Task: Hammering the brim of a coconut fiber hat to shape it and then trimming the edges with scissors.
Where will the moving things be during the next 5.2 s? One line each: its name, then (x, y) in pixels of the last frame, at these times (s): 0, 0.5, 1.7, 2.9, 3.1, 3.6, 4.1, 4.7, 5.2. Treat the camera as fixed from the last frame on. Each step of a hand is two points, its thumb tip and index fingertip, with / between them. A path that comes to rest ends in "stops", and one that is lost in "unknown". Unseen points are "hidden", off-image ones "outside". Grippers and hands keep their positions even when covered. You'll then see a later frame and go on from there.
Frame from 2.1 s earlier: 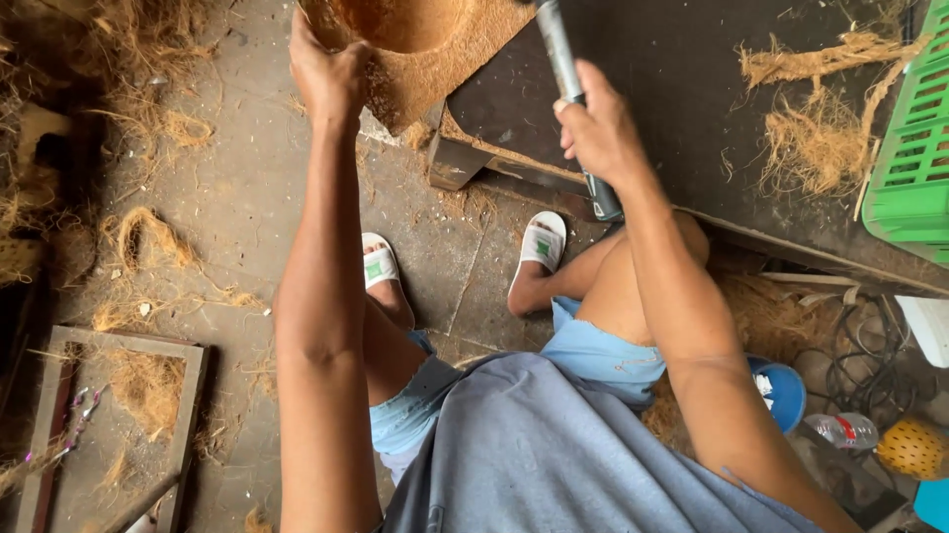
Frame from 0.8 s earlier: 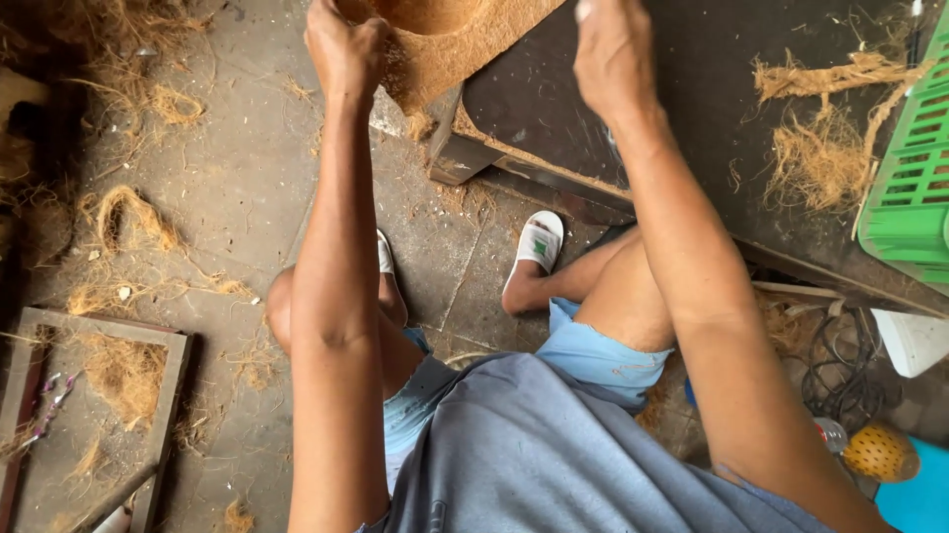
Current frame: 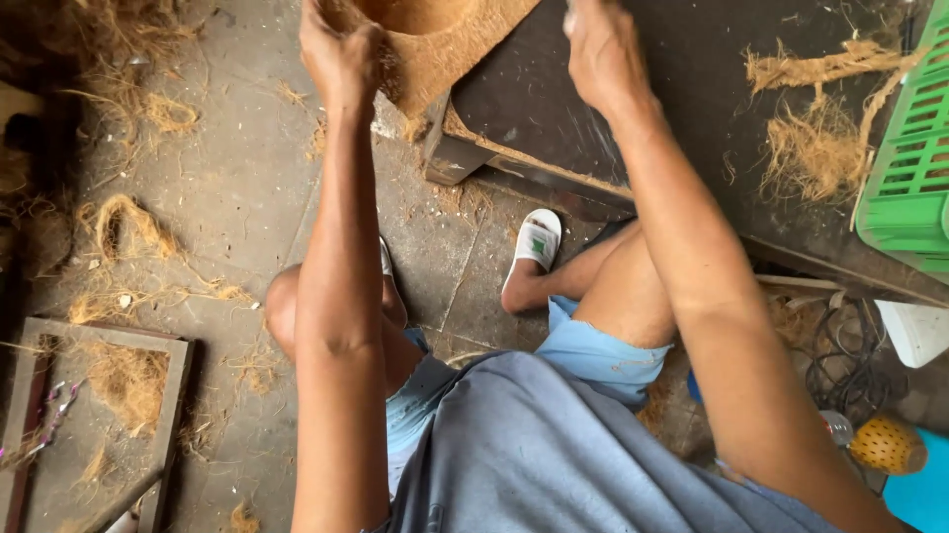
square-brimmed coconut fiber hat: (418, 15) (411, 15) (408, 24) (391, 20) (393, 31) (392, 32) (401, 34) (390, 31) (399, 31)
black-headed rubber mallet: (575, 12) (620, 13) (544, 30) (552, 61) (578, 33) (538, 47) (541, 74) (552, 97) (641, 38)
left hand: (367, 34)/outside (381, 45)/outside (430, 51)/(334, 51) (412, 76)/(422, 92) (424, 88)/(419, 107) (434, 75)/(422, 108) (385, 58)/(386, 102) (317, 42)/(303, 26) (341, 50)/(313, 21)
right hand: outside (614, 28)/outside (562, 52)/(556, 4) (560, 95)/(557, 35) (573, 55)/outside (549, 90)/(556, 38) (557, 125)/(550, 71) (568, 131)/(563, 72) (636, 55)/outside

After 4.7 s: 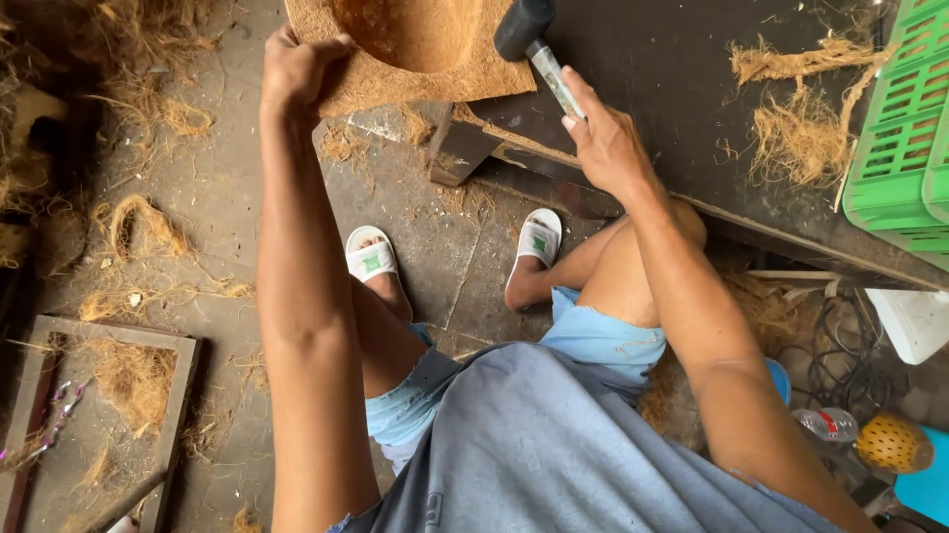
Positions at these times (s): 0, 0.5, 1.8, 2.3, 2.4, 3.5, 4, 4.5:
square-brimmed coconut fiber hat: (408, 27) (416, 27) (421, 46) (411, 13) (409, 16) stops
black-headed rubber mallet: (560, 89) (646, 21) (606, 56) (577, 96) (577, 94) (539, 83) (562, 54) (571, 51)
left hand: (339, 34)/(326, 20) (361, 44)/(335, 16) (369, 58)/(341, 35) (359, 47)/(357, 56) (365, 52)/(363, 60) (387, 64)/(320, 48) (392, 60)/(324, 47) (380, 35)/(330, 43)
right hand: (575, 121)/(572, 64) (641, 39)/outside (619, 90)/(615, 44) (574, 168)/(596, 103) (578, 172)/(594, 119) (555, 145)/(570, 92) (578, 144)/(589, 86) (584, 133)/(594, 69)

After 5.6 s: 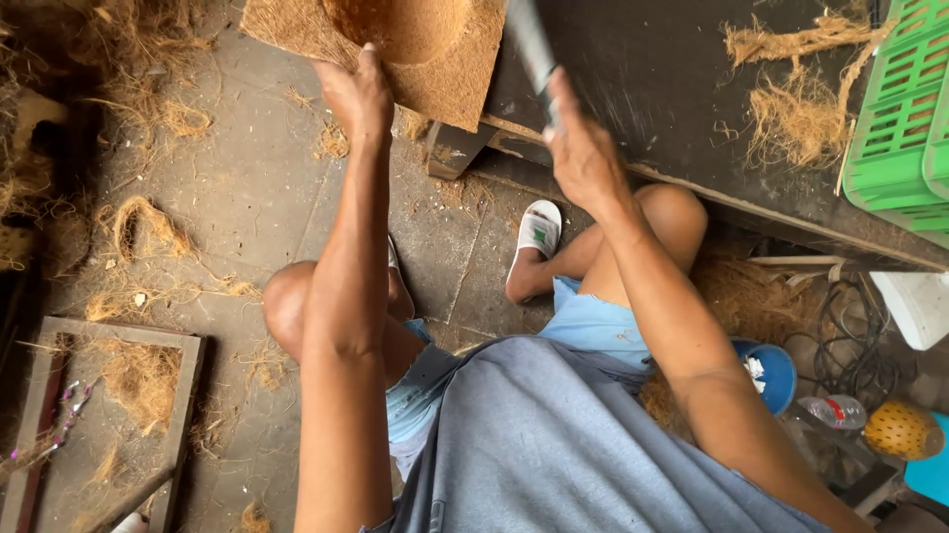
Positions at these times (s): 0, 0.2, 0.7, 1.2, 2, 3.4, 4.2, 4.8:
square-brimmed coconut fiber hat: (394, 22) (397, 28) (408, 39) (387, 35) (399, 51) (406, 55) (338, 11) (373, 16)
black-headed rubber mallet: (534, 47) (550, 30) (574, 38) (573, 26) (544, 79) (556, 120) (572, 0) outside
left hand: (365, 45)/(332, 48) (369, 45)/(349, 60) (372, 53)/(353, 66) (374, 58)/(326, 75) (389, 57)/(372, 73) (418, 66)/(408, 89) (353, 61)/(322, 71) (212, 61)/(270, 52)
right hand: (561, 118)/(574, 61) (564, 114)/(575, 48) (565, 84)/(582, 25) (580, 94)/(603, 22) (573, 156)/(579, 99) (574, 202)/(584, 153) (528, 78)/(539, 71) (509, 71)/(522, 47)

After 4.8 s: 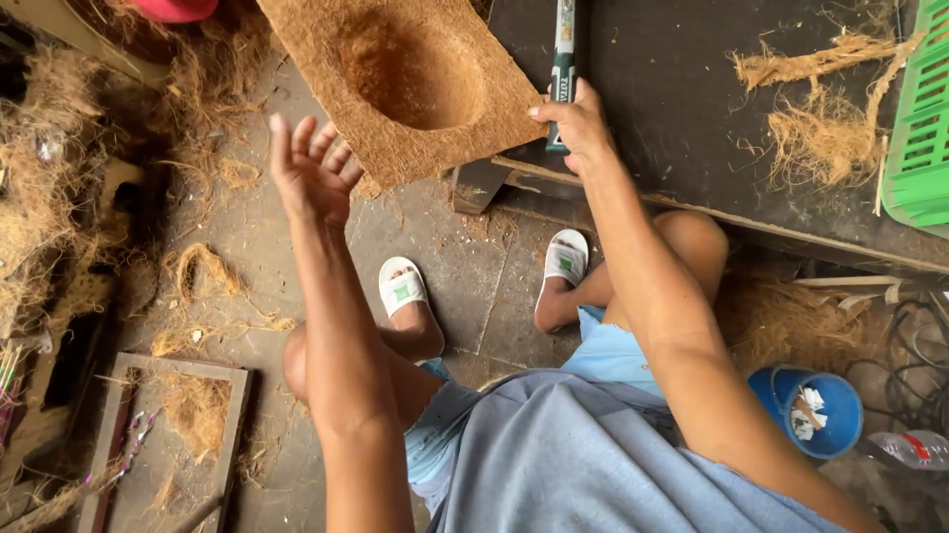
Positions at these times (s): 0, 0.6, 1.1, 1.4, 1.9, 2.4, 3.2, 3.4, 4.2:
black-headed rubber mallet: (565, 30) (560, 27) (575, 53) (616, 53) (572, 75) (579, 91) (614, 79) (540, 95) (564, 97)
left hand: (270, 122)/(320, 110) (334, 103)/(338, 107) (351, 85)/(347, 84) (351, 85)/(350, 89) (357, 86)/(355, 88) (356, 90)/(344, 83) (379, 103)/(337, 113) (381, 102)/(347, 105) (393, 101)/(350, 109)
right hand: (537, 113)/(549, 91) (545, 104)/(554, 70) (593, 134)/(605, 80) (604, 122)/(630, 70) (581, 136)/(594, 89) (600, 159)/(606, 108) (608, 143)/(632, 89) (567, 177)/(566, 127) (589, 164)/(590, 112)

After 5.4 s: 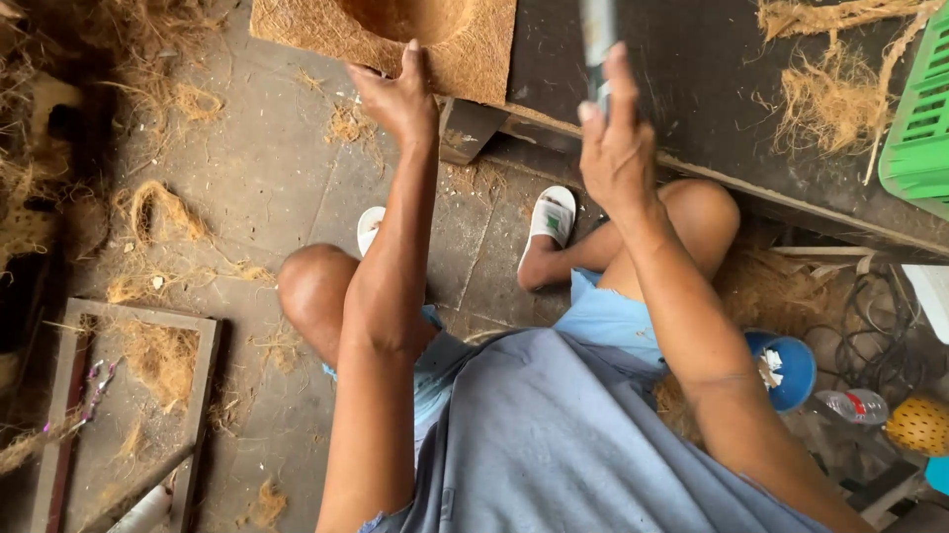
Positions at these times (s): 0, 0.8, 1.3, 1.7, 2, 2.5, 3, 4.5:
square-brimmed coconut fiber hat: (405, 18) (402, 11) (404, 10) (416, 15) (413, 19) (412, 20) (409, 27) outside
black-headed rubber mallet: (598, 30) (534, 85) (546, 114) (564, 90) (581, 52) (551, 60) (571, 27) (575, 104)
left hand: (418, 48)/(345, 60) (304, 39)/(305, 51) (294, 59)/(291, 36) (325, 41)/(320, 31) (325, 23)/(313, 13) (323, 21)/(306, 14) (332, 32)/(319, 32) (335, 46)/(325, 44)
right hand: (592, 113)/(612, 59) (563, 174)/(564, 120) (573, 191)/(574, 140) (597, 176)/(594, 122) (610, 145)/(619, 78) (585, 130)/(579, 69) (594, 105)/(604, 42) (598, 188)/(605, 137)

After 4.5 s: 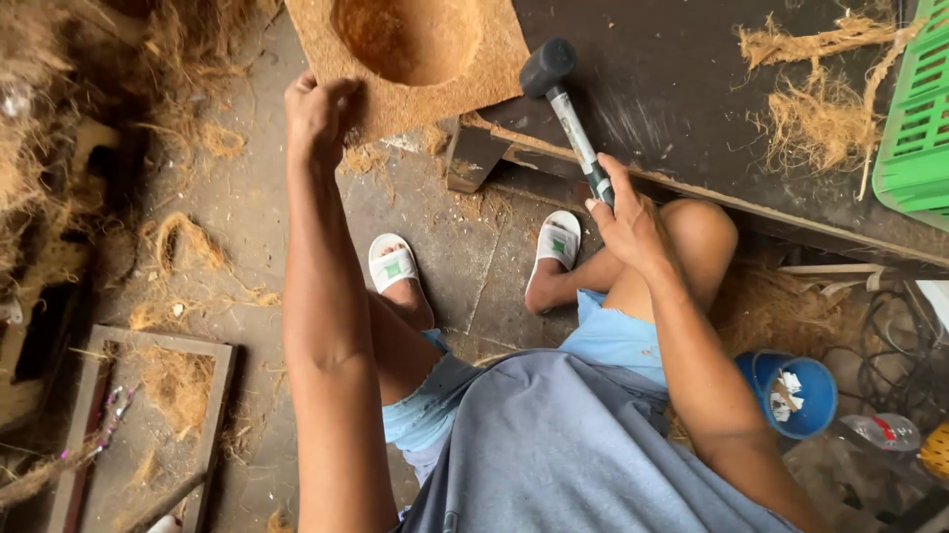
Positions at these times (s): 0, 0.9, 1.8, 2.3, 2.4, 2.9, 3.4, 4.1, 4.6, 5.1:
square-brimmed coconut fiber hat: (406, 33) (409, 44) (410, 65) (403, 47) (396, 49) (399, 46) (404, 66) (406, 47) (404, 53) (409, 60)
black-headed rubber mallet: (572, 127) (637, 54) (583, 93) (601, 64) (611, 50) (542, 54) (583, 51) (570, 67) (650, 35) (550, 64)
left hand: (348, 80)/(339, 79) (379, 80)/(357, 79) (382, 80)/(315, 73) (375, 102)/(356, 101) (382, 103)/(342, 101) (390, 108)/(367, 108) (391, 105)/(367, 110) (370, 88)/(379, 90) (383, 84)/(371, 103) (396, 83)/(381, 102)
right hand: (598, 206)/(603, 157) (625, 111)/(656, 49) (609, 142)/(617, 83) (615, 130)/(626, 72) (621, 114)/(637, 50) (568, 120)/(564, 64) (594, 95)/(599, 35) (587, 141)/(593, 70) (641, 81)/(675, 1) (570, 127)/(572, 69)

